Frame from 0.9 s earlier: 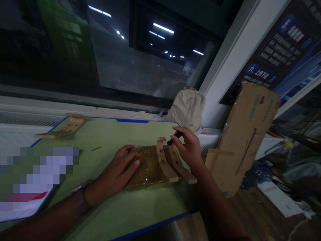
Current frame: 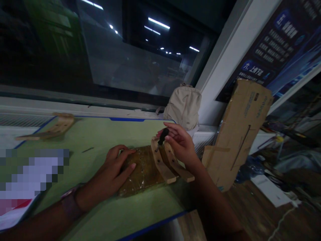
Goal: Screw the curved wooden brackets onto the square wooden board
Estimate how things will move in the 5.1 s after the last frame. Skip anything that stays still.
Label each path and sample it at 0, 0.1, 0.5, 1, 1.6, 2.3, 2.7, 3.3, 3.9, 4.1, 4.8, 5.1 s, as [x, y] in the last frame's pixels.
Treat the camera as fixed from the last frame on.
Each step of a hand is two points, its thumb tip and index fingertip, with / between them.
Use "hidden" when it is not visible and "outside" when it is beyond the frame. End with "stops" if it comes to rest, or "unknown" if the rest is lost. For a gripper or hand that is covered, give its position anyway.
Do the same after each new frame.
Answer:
right hand: [164, 137]/[163, 125] [163, 139]/[163, 127] [165, 138]/[164, 127] [165, 138]/[164, 126] [165, 136]/[169, 129] [164, 139]/[164, 131] [164, 140]/[166, 132] [162, 141]/[159, 127] [164, 138]/[158, 125] [163, 138]/[166, 127] [167, 139]/[166, 130] [166, 137]/[170, 131]

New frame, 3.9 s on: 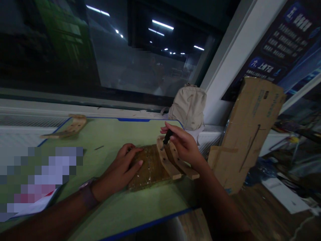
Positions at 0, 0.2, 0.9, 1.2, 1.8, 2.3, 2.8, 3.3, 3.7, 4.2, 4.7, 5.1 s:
right hand: [170, 138]/[163, 125] [168, 138]/[171, 127] [172, 139]/[171, 130] [171, 136]/[175, 130] [173, 136]/[176, 125] [173, 135]/[174, 126] [170, 137]/[172, 129] [171, 137]/[175, 130] [172, 136]/[172, 130] stops

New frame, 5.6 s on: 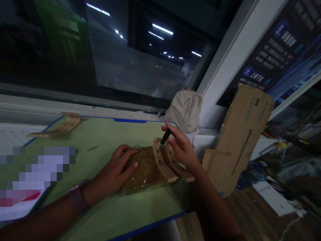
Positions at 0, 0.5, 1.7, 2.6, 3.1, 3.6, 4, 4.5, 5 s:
right hand: [169, 138]/[165, 126] [168, 138]/[167, 130] [170, 138]/[169, 132] [168, 138]/[165, 128] [169, 138]/[168, 130] stops

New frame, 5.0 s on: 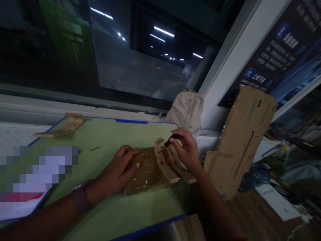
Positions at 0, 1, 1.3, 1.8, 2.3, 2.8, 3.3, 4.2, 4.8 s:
right hand: [171, 139]/[171, 132] [169, 139]/[173, 131] [170, 139]/[168, 131] [170, 139]/[168, 129] [173, 139]/[168, 126] [169, 140]/[166, 129] [167, 141]/[165, 132] [170, 139]/[168, 130] [172, 138]/[169, 125]

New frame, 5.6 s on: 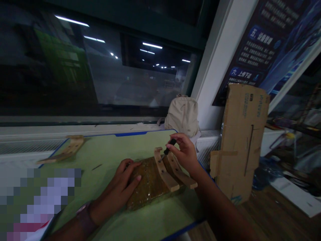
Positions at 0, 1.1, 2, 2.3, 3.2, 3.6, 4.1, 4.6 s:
right hand: [167, 145]/[168, 139] [167, 146]/[167, 138] [166, 147]/[164, 136] [168, 148]/[161, 139] [163, 149]/[164, 141] [166, 146]/[166, 138] [165, 147]/[166, 141] [167, 144]/[167, 137]

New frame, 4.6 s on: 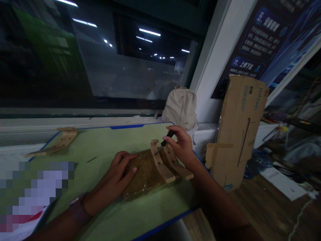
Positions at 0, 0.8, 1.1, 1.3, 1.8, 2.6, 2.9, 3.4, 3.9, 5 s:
black-handled screwdriver: [167, 139] [161, 139] [165, 139] [160, 139] [161, 141] [164, 139] [163, 139] stops
right hand: [163, 137]/[164, 130] [163, 140]/[157, 127] [160, 141]/[161, 132] [162, 140]/[157, 131] [163, 141]/[163, 134] [163, 140]/[165, 135] [165, 136]/[165, 131] [163, 138]/[164, 131] [162, 138]/[163, 132] [162, 139]/[159, 128]

